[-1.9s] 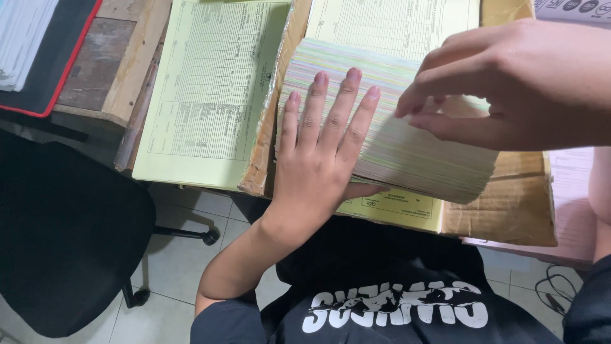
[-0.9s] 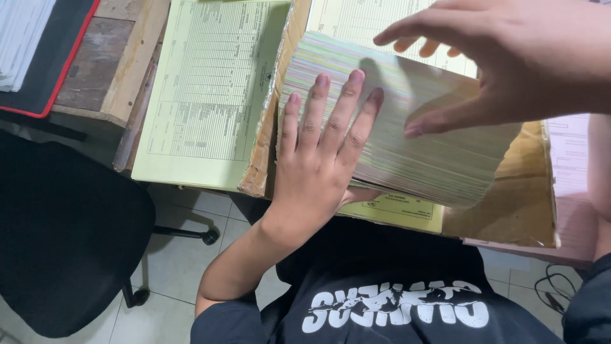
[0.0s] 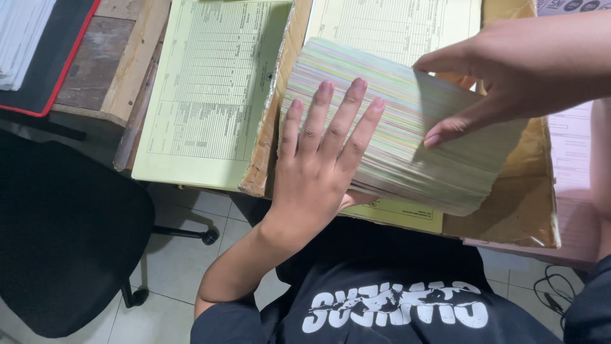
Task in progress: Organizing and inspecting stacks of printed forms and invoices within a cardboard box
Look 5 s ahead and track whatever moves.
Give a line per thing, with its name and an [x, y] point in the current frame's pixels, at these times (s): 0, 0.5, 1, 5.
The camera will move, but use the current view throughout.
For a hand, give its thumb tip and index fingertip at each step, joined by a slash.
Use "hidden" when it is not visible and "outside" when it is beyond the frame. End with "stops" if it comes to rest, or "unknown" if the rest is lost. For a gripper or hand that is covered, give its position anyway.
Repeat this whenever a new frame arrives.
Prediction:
thick stack of multicolored forms: [401, 124] [384, 135] [378, 159] [351, 217]
yellow printed table form: [391, 27] [386, 47] [380, 72] [391, 90]
left hand: [340, 162]/[379, 104] [302, 162]/[379, 125] [383, 248]/[366, 162] [404, 233]/[386, 154]
right hand: [429, 149]/[442, 95] [424, 176]/[409, 118] [412, 197]/[396, 152] outside

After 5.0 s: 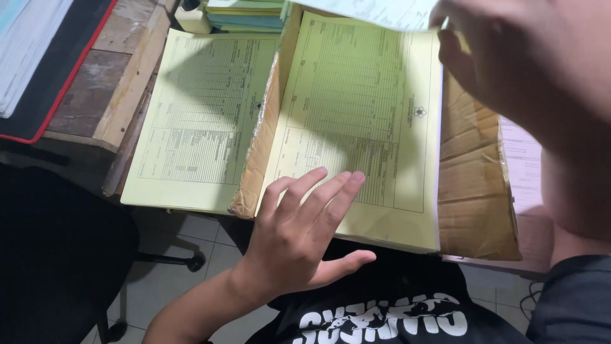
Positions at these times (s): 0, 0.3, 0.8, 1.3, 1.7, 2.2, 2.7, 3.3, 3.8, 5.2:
light green four-panel form: [382, 11] [405, 48] [383, 116] [364, 126] [362, 125] [357, 120] stops
left hand: [376, 251]/[356, 180] [383, 192]/[382, 145] [340, 187]/[340, 182] [311, 232]/[299, 172] [275, 235]/[222, 191] [282, 223]/[243, 161] [290, 232]/[244, 164] [252, 207]/[238, 165] [282, 238]/[247, 170] [294, 233]/[252, 169]
right hand: [444, 44]/[442, 41] [412, 156]/[445, 166] [392, 254]/[391, 205] [408, 213]/[376, 179] [371, 255]/[328, 189] [371, 262]/[318, 187] [370, 260]/[321, 192] [365, 259]/[325, 194] [367, 257]/[326, 195] [365, 241]/[323, 189]

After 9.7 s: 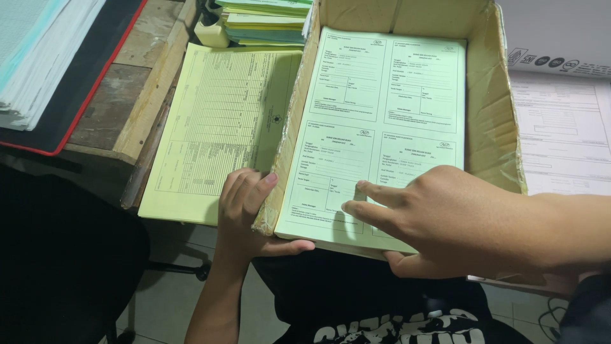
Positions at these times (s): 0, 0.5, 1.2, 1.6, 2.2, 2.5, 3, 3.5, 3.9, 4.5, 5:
left hand: [317, 248]/[275, 181] [322, 251]/[275, 183] [315, 245]/[275, 182] [311, 244]/[274, 182] [318, 248]/[277, 182] [306, 242]/[278, 182] [288, 250]/[277, 182] [327, 279]/[308, 240] [422, 245]/[422, 203] [423, 242]/[432, 199] [418, 244]/[428, 199]
right hand: [390, 262]/[346, 202] [388, 263]/[345, 201] [388, 264]/[345, 201] [378, 264]/[346, 201] [379, 243]/[363, 219] [376, 244]/[368, 219] [387, 240]/[379, 218] [402, 264]/[365, 218] outside outside outside

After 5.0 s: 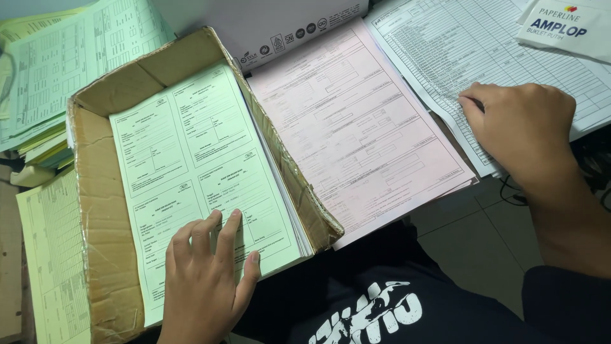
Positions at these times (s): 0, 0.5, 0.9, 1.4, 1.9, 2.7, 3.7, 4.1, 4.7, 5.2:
light green four-panel form: [194, 174] [194, 174] [194, 174] [194, 174] [194, 174] [194, 174] [231, 253] [178, 227] [176, 225] [223, 248]
white checklist form: [477, 57] [475, 56] [428, 84] [204, 141] [162, 175] [169, 195] [143, 185] [133, 173] [123, 178] [125, 184]
yellow printed table form: hidden hidden hidden hidden hidden hidden hidden [143, 251] [142, 252] [161, 304]
left hand: [255, 255]/[237, 215] [255, 253]/[236, 216] [251, 256]/[231, 216] [246, 276]/[255, 272] [178, 254]/[186, 246] [92, 314]/[111, 281] [129, 314]/[144, 286] [167, 296]/[158, 304] [148, 297]/[154, 278] [161, 295]/[169, 320]
right hand: [474, 92]/[472, 101] [495, 69]/[495, 72] [455, 79]/[455, 81] [249, 161]/[250, 165] [169, 212]/[182, 207] [245, 268]/[235, 249] [217, 284]/[228, 256] [193, 233]/[211, 208] [185, 229]/[198, 210] [200, 274]/[196, 232]

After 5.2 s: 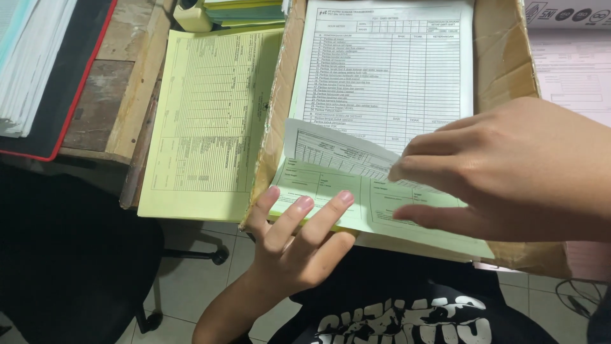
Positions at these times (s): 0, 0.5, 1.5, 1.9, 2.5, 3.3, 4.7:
light green four-panel form: [372, 201] [349, 176] [345, 138] [344, 133] [345, 109] [351, 136] [351, 148]
white checklist form: [382, 91] [387, 91] [382, 79] [383, 75] [379, 66] [379, 71] [382, 82]
yellow printed table form: [329, 227] [354, 186] [356, 160] [356, 156] [363, 144] [359, 166] [376, 189]
left hand: [344, 222]/[331, 247] [365, 206]/[355, 219] [351, 204]/[354, 207] [352, 205]/[355, 207] [345, 210]/[354, 202] [348, 210]/[359, 201] [355, 204]/[346, 217]
right hand: [400, 226]/[397, 179] [410, 187]/[438, 182] [405, 149]/[465, 159] [407, 144]/[458, 152] [406, 117]/[431, 122] [409, 137]/[428, 141] [425, 197]/[417, 187]

